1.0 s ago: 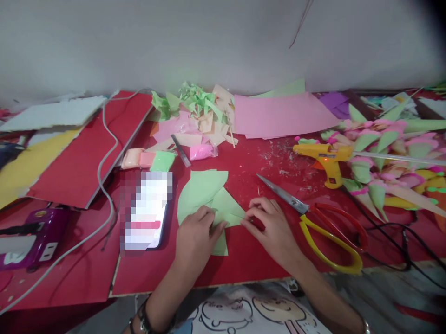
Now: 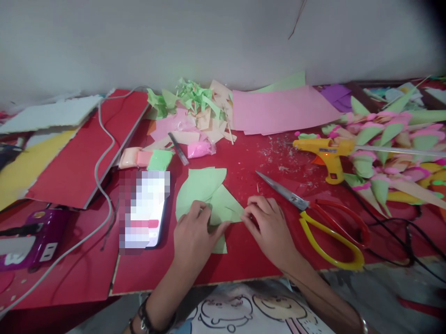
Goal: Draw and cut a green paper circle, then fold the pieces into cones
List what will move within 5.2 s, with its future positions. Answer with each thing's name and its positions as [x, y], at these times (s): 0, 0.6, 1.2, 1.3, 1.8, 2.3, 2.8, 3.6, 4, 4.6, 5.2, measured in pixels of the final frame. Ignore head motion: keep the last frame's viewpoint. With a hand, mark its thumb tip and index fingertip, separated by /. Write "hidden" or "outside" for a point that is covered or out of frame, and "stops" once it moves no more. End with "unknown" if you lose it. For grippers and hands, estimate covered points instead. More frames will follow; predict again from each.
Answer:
folded green paper cone: [224, 205] [224, 205] [224, 205] [224, 205] [225, 204] [228, 205] [226, 207] [236, 222] [238, 214] [230, 218] [230, 217]
left hand: [225, 219]/[209, 221] [226, 219]/[209, 217] [222, 218]/[207, 223] [220, 217]/[208, 222] [211, 216]/[212, 208] [209, 217]/[211, 209] [212, 221]/[215, 214] [218, 219]/[228, 221] [227, 237]/[231, 223] [218, 234]/[220, 231] [215, 228]/[208, 237]
right hand: [245, 215]/[246, 220] [245, 215]/[246, 220] [247, 213]/[246, 219] [246, 213]/[246, 219] [230, 218]/[243, 215] [256, 210]/[258, 209] [241, 220]/[242, 219] [249, 235]/[238, 222] [248, 226]/[237, 224] [236, 229]/[235, 230] [231, 216]/[241, 221]

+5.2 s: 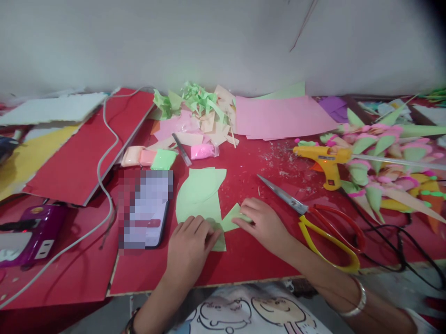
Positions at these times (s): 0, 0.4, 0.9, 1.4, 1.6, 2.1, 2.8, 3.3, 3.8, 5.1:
folded green paper cone: [231, 219] [230, 219] [231, 219] [232, 218] [234, 218] [234, 218] [232, 218] [234, 222] [236, 213] [238, 201]
scissors with yellow and red handles: [311, 218] [311, 218] [311, 218] [311, 218] [311, 218] [311, 218] [298, 215] [255, 153] [238, 140] [244, 144]
left hand: [217, 229]/[209, 238] [213, 229]/[206, 238] [206, 233]/[224, 229] [206, 242]/[222, 233] [203, 241]/[223, 231] [192, 248]/[211, 239] [191, 244]/[211, 238] [198, 237]/[216, 219] [219, 227]/[222, 228] [230, 229]/[241, 209]
right hand: [232, 218]/[242, 223] [233, 214]/[241, 220] [235, 211]/[244, 215] [233, 241]/[226, 224] [241, 255]/[232, 231] [263, 241]/[253, 221] [314, 229]/[303, 216] [258, 162]/[261, 146] [242, 152]/[234, 144] [322, 170]/[330, 165]

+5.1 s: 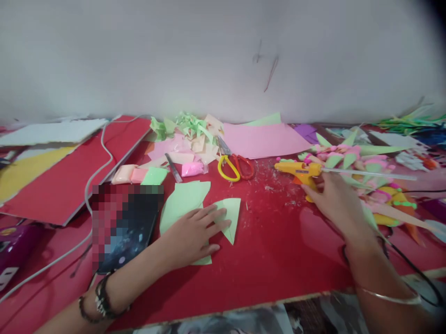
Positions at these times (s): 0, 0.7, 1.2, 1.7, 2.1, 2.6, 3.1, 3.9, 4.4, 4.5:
yellow hot glue gun: [301, 172] [285, 182] [278, 190] [274, 201] [262, 209] [260, 212] [262, 206] [266, 188] [264, 195] [264, 194]
right hand: [302, 184]/[309, 180] [276, 199]/[295, 194] [274, 204]/[287, 197] [274, 214]/[283, 209] [269, 219]/[273, 215] [269, 218]/[270, 212] [272, 211]/[269, 202] [277, 195]/[279, 189] [276, 200]/[278, 197] [276, 199]/[278, 197]

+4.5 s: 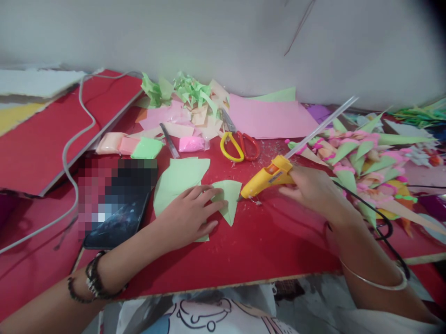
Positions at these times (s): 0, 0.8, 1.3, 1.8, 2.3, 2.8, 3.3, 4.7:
folded green paper cone: [227, 198] [228, 198] [226, 197] [224, 194] [231, 179] [228, 197] [243, 181] [241, 182]
yellow hot glue gun: [269, 177] [287, 158] stops
left hand: [216, 221]/[226, 206] [215, 220]/[226, 205] [220, 200]/[214, 182] [215, 197]/[217, 181] [216, 170]/[205, 184] [224, 185]/[222, 200] [233, 201]/[227, 197] [213, 177]/[219, 193]
right hand: [281, 184]/[283, 182] [282, 170]/[291, 164] [283, 173]/[289, 166] [298, 196]/[291, 192] [243, 194]/[232, 187] [226, 204]/[218, 199] [235, 187]/[235, 189] [237, 185]/[236, 195]

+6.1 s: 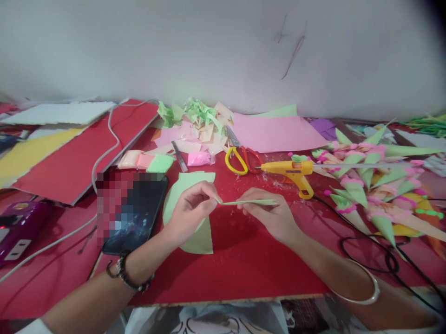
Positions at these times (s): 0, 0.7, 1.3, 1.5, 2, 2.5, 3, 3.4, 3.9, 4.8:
folded green paper cone: [251, 202] [239, 205] [228, 207] [229, 209] [229, 214] [227, 215] [231, 208] [230, 209] [229, 209] [229, 217]
yellow hot glue gun: [291, 172] [291, 172] [291, 172] [291, 172] [291, 172] [291, 172] [291, 172] [291, 172] [291, 172] [301, 167]
left hand: [218, 200]/[214, 206] [233, 204]/[225, 212] [228, 200]/[223, 207] [231, 205]/[226, 210] [224, 195]/[215, 205] [200, 173]/[199, 185] [210, 181]/[207, 187] [202, 173]/[200, 198] [229, 204]/[222, 211] [228, 205]/[218, 208]
right hand: [241, 205]/[240, 210] [241, 203]/[241, 212] [237, 208]/[237, 220] [234, 212]/[239, 219] [233, 215]/[246, 226] [232, 216]/[248, 226] [237, 209]/[251, 220] [237, 209]/[251, 222] [236, 213]/[251, 224] [303, 182]/[312, 184]

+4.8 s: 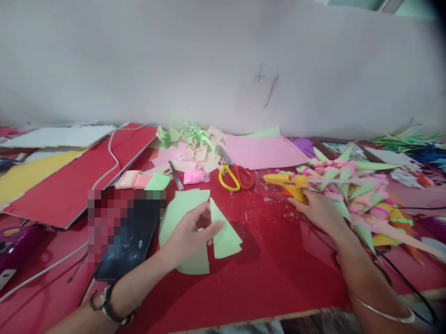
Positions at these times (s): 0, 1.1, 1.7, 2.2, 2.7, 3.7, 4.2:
folded green paper cone: [224, 234] [202, 186] [201, 159] [208, 142] [196, 141] [216, 156] [214, 157]
scissors with yellow and red handles: [231, 171] [227, 168] [250, 176] [259, 196] [251, 203] [258, 206] [256, 205]
left hand: [223, 222]/[214, 225] [193, 179]/[189, 191] [194, 161]/[193, 165] [207, 146]/[205, 151] [197, 145]/[201, 153] [219, 160]/[219, 174] [219, 161]/[219, 173]
right hand: [291, 196]/[300, 199] [230, 181]/[234, 181] [248, 198]/[248, 190] [253, 210]/[238, 204] [249, 231]/[235, 192] [248, 215]/[247, 216] [251, 210]/[258, 223]

